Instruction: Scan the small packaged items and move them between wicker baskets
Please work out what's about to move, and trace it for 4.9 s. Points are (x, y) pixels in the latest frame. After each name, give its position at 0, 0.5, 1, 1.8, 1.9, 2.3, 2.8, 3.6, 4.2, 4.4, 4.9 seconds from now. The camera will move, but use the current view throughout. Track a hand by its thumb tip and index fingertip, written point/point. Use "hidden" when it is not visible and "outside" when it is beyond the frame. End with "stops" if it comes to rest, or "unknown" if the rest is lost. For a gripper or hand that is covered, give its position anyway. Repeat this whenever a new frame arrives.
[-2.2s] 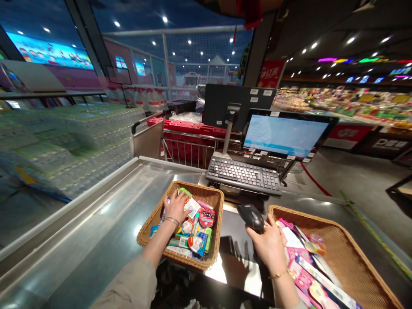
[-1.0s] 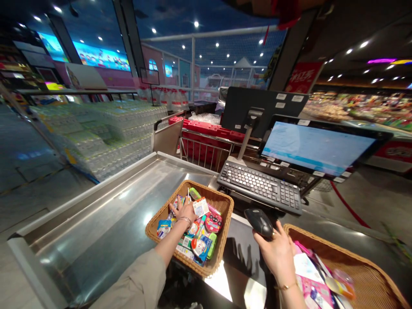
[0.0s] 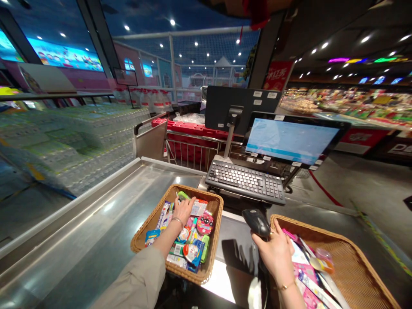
black handheld barcode scanner: (257, 223) (259, 227) (259, 230) (265, 237) (264, 237) (262, 235) (261, 237) (262, 239) (289, 248) (304, 255) (347, 283)
small white and orange box: (198, 208) (196, 209) (198, 206) (231, 216) (232, 216) (234, 219) (251, 222) (256, 224) (278, 232) (292, 239) (340, 262)
left hand: (189, 210)/(195, 197) (191, 213)/(196, 200) (193, 212)/(192, 194) (220, 222)/(219, 202) (220, 222)/(219, 202) (224, 224)/(223, 203) (239, 227)/(237, 205) (242, 228)/(241, 206) (253, 231)/(253, 208) (261, 235)/(261, 211) (286, 247)/(290, 222)
right hand: (254, 232)/(256, 229) (256, 235)/(257, 232) (257, 239)/(258, 236) (262, 247)/(262, 243) (262, 248)/(261, 242) (261, 247)/(260, 242) (259, 251)/(256, 243) (260, 254)/(259, 247) (284, 259)/(286, 249) (296, 265)/(298, 258) (336, 292)/(336, 289)

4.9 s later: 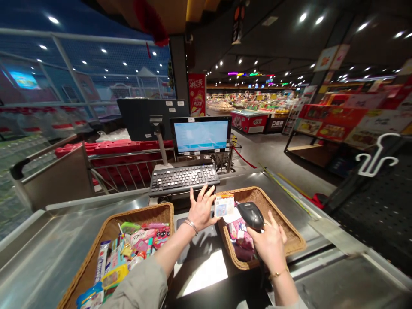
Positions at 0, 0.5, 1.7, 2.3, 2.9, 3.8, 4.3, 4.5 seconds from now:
black handheld barcode scanner: (251, 215) (271, 218) (302, 226) (296, 222) (255, 208) (195, 216) (189, 219) (187, 219)
small white and orange box: (225, 205) (240, 208) (261, 216) hidden hidden hidden hidden hidden
left hand: (220, 215)/(217, 196) (236, 219)/(234, 198) (263, 225)/(254, 206) (259, 216)/(251, 199) (230, 214)/(220, 194) (163, 236)/(150, 220) (131, 252)/(125, 238) (134, 260)/(129, 245)
right hand: (247, 225)/(249, 223) (267, 227)/(267, 227) (296, 232)/(296, 234) (289, 228)/(289, 230) (251, 216)/(253, 216) (193, 225)/(196, 222) (187, 228)/(190, 226) (185, 229)/(188, 226)

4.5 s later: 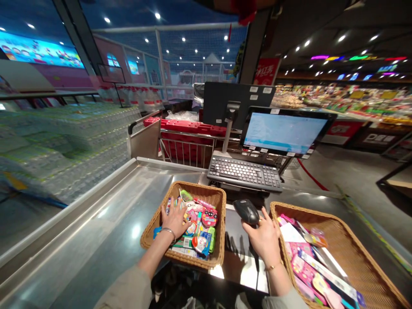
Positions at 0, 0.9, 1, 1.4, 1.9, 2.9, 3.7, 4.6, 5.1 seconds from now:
black handheld barcode scanner: (247, 212) (251, 213) (250, 213) (248, 212) (252, 213) (252, 214) (256, 216) (269, 222) (273, 225)
white and orange chocolate egg: (191, 228) (195, 218) (195, 218) (198, 208) (222, 212) (221, 209) (234, 200) (250, 201) (255, 202)
left hand: (190, 221)/(187, 208) (193, 218)/(194, 216) (193, 219)/(194, 214) (198, 213)/(200, 203) (222, 220)/(220, 205) (215, 214)/(220, 204) (230, 206)/(232, 195) (246, 204)/(248, 196) (251, 206)/(253, 197)
right hand: (244, 221)/(246, 219) (248, 222)/(249, 219) (247, 221)/(248, 219) (245, 220)/(246, 217) (248, 222)/(249, 219) (250, 224)/(250, 219) (257, 229)/(254, 218) (273, 237)/(265, 227) (276, 241)/(270, 230)

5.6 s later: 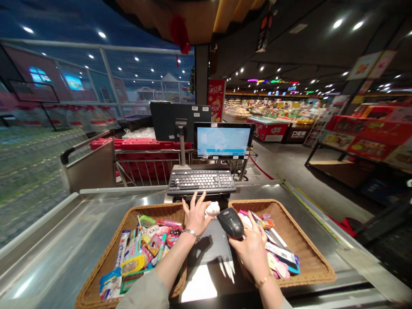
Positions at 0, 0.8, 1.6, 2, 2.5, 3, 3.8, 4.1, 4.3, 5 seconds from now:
black handheld barcode scanner: (231, 223) (259, 223) (287, 227) (291, 227) (290, 222) (287, 219) (262, 217) (240, 218) (228, 220) (210, 225)
white and orange chocolate egg: (212, 209) (234, 212) (253, 215) (255, 217) (256, 217) hidden hidden hidden hidden hidden
left hand: (210, 214)/(211, 204) (232, 218)/(233, 206) (252, 221)/(252, 210) (254, 223)/(254, 211) (253, 216)/(257, 211) (254, 215)/(256, 204) (239, 220)/(233, 202) (217, 225)/(210, 206) (202, 227)/(196, 209) (153, 244)/(159, 227)
right hand: (231, 235)/(228, 227) (256, 234)/(258, 229) (285, 236)/(283, 232) (289, 235)/(288, 231) (288, 229)/(287, 227) (285, 226)/(285, 224) (258, 225)/(260, 224) (238, 228)/(239, 224) (226, 231)/(228, 227) (209, 235)/(211, 232)

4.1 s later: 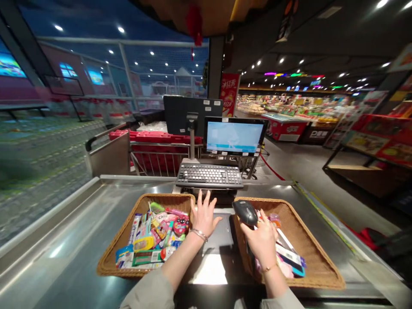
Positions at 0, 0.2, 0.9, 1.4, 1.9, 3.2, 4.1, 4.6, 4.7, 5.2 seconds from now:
black handheld barcode scanner: (246, 213) (233, 214) (215, 217) (212, 217) (214, 218) (217, 214) (218, 214) (222, 215) (223, 215) (230, 218)
yellow candy stick pack: (156, 235) (156, 235) hidden hidden hidden (169, 222) (175, 210) (192, 202) (196, 201) (211, 202)
left hand: (222, 217)/(216, 199) (207, 218)/(202, 201) (162, 228)/(167, 214) (157, 233)/(162, 226) (159, 231)/(160, 227) (163, 227)/(164, 226) (168, 213)/(170, 212) (187, 206)/(185, 206) (191, 206)/(190, 206) (207, 206)/(205, 205)
right hand: (243, 222)/(244, 219) (231, 224)/(233, 221) (213, 225)/(215, 224) (209, 226)/(212, 223) (211, 226)/(214, 223) (214, 222)/(216, 219) (216, 223)/(217, 219) (221, 225)/(221, 218) (222, 225)/(222, 216) (230, 228)/(229, 222)

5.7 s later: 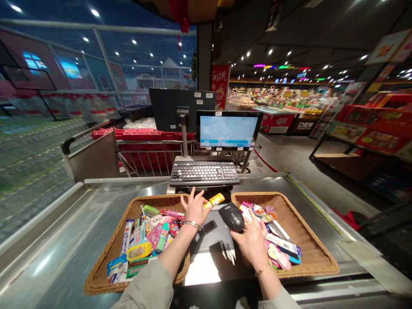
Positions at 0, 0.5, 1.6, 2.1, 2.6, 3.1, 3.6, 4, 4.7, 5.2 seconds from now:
black handheld barcode scanner: (232, 217) (231, 218) (247, 220) (269, 224) (288, 229) (306, 233) (316, 234) (317, 233) (284, 218) (252, 211)
yellow candy stick pack: (214, 201) (214, 200) (222, 203) (239, 209) (254, 217) (267, 222) (271, 228) (278, 233) hidden hidden
left hand: (210, 206)/(208, 205) (210, 205)/(208, 205) (216, 206)/(215, 205) (231, 211)/(230, 209) (246, 218)/(245, 216) (260, 223)/(258, 220) (266, 228)/(265, 223) (272, 231)/(276, 220) (254, 219)/(252, 210) (229, 217)/(227, 207)
right hand: (233, 229)/(230, 226) (232, 229)/(230, 228) (246, 230)/(246, 222) (265, 234)/(267, 229) (284, 237)/(285, 236) (302, 240)/(303, 238) (311, 240)/(310, 241) (311, 239)/(310, 241) (280, 226)/(280, 226) (249, 220)/(250, 218)

